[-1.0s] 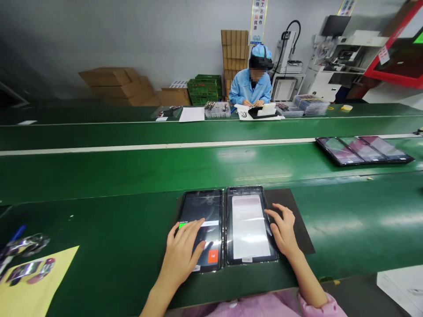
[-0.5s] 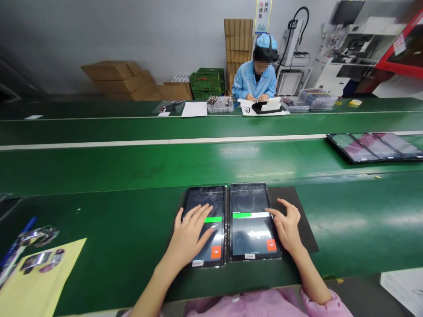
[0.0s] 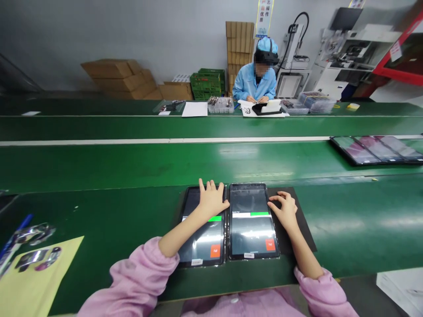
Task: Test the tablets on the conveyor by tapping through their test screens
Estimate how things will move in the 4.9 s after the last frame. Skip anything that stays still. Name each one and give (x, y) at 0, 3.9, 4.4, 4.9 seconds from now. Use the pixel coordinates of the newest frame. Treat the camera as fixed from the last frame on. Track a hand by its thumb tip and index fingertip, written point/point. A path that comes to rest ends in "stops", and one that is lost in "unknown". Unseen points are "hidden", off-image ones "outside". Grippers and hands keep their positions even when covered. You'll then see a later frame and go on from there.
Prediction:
left hand: (226, 200)/(221, 185) (155, 194)/(162, 194) (153, 194)/(161, 194) (153, 196)/(156, 197)

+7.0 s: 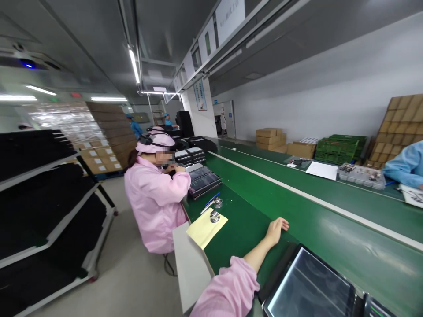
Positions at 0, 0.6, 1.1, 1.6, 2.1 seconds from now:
black tablet: (312, 291) (313, 283) (316, 254) (313, 250) (313, 250)
black tablet: (393, 310) (395, 316) outside (385, 310) (400, 313)
black foam tray: (357, 306) (365, 306) (389, 314) (384, 308) (384, 308)
left hand: (287, 219)/(293, 227) (289, 229)/(294, 236) (294, 215)/(301, 219) (372, 280)/(363, 292) (369, 268)/(360, 280)

